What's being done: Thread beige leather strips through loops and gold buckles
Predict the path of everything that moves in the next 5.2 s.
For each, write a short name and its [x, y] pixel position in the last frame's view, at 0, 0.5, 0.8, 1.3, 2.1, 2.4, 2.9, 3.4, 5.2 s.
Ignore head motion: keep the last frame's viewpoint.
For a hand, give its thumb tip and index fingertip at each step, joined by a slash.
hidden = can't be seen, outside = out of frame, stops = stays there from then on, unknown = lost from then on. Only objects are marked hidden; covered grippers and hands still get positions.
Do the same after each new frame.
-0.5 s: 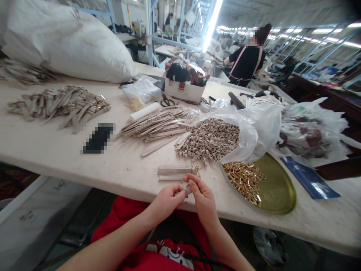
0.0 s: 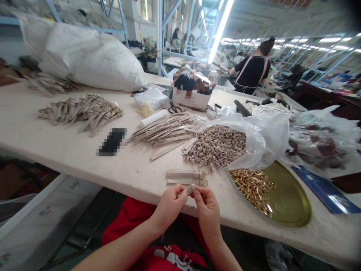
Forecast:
beige leather strip with gold buckle: [187, 191] [188, 197] [186, 190] [188, 194] [187, 204] [190, 206] [188, 206] [188, 213] hidden
small beige leather loop: [191, 189] [192, 196] [187, 191] [190, 196] [188, 204] [190, 207] [188, 206] [187, 213] hidden
bunch of beige straps with gold buckles: [186, 178] [186, 178] [186, 178] [186, 178] [186, 178] [186, 178] [186, 178] [186, 178] [129, 124]
left hand: [189, 190]/[188, 199] [187, 199]/[190, 200] [186, 194]/[188, 186] [187, 193]/[184, 190] [188, 210]/[190, 214] [188, 211]/[191, 205] [188, 211]/[189, 212] [189, 215]/[185, 218] [124, 127]/[126, 125]
right hand: [196, 191]/[194, 189] [192, 194]/[191, 195] [195, 189]/[191, 191] [190, 198]/[186, 194] [188, 205]/[191, 205] [191, 208]/[194, 204] [192, 203]/[193, 202] [190, 212]/[190, 211] unknown

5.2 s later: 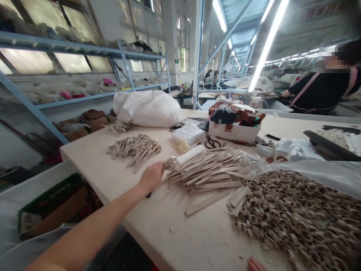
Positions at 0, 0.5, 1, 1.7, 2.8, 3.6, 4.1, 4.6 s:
bunch of beige straps with gold buckles: [168, 165] [148, 148] hidden hidden hidden hidden hidden hidden
long beige leather strip: hidden hidden hidden [214, 176] outside outside outside outside
left hand: [163, 169]/[165, 165] [146, 153]/[150, 152] [188, 167]/[183, 168] [202, 182]/[201, 181] outside outside outside outside

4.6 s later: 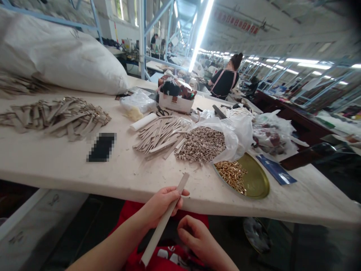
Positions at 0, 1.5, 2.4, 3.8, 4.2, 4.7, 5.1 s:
long beige leather strip: [165, 218] [178, 181] [186, 176] [189, 180] [191, 181] [190, 181] [186, 181]
small beige leather loop: hidden [201, 162] [192, 174] hidden hidden hidden hidden
left hand: [183, 191]/[188, 194] [189, 168]/[189, 174] [193, 173]/[191, 181] [194, 179]/[193, 182] [195, 180]/[193, 184] [194, 180]/[193, 185] [192, 179]/[190, 185]
right hand: [180, 232]/[180, 236] [202, 162]/[202, 163] [194, 174]/[195, 173] [227, 160]/[229, 156] [238, 159]/[236, 159] [228, 164]/[228, 160] [230, 168]/[228, 167]

